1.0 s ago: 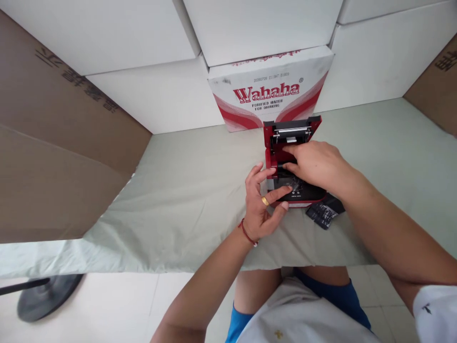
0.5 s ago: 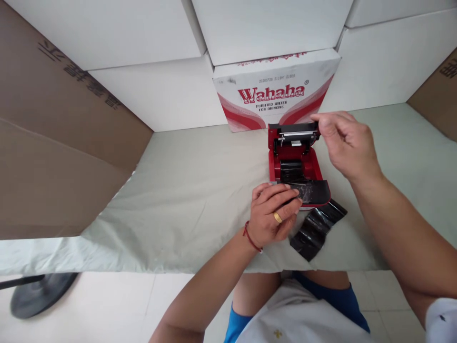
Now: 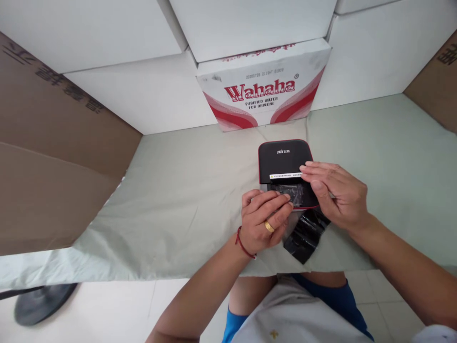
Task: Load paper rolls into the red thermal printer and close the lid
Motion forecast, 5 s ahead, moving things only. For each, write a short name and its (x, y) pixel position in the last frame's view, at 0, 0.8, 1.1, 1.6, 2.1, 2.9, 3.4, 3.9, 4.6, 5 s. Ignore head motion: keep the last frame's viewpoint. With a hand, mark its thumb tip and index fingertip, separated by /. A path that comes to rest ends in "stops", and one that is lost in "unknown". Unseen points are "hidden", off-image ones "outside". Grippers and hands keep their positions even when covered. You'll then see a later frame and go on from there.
black paper roll: (289, 191) (289, 191) (289, 191) (289, 191) (325, 216) (380, 255) stops
black paper roll: (306, 234) (306, 234) (306, 234) (306, 234) (306, 234) (313, 225) (326, 227) (316, 192) (280, 170) (281, 171)
left hand: (284, 212)/(294, 208) (260, 188)/(248, 167) (264, 184)/(248, 154) (259, 182)/(256, 163) (261, 174)/(257, 168) (262, 175)/(257, 171) (262, 175)/(257, 171) (262, 176)/(258, 172) (272, 203)/(273, 185) (280, 208)/(289, 199)
right hand: (313, 182)/(299, 179) (310, 209)/(299, 200) (311, 209)/(298, 203) (305, 177)/(302, 190) unknown

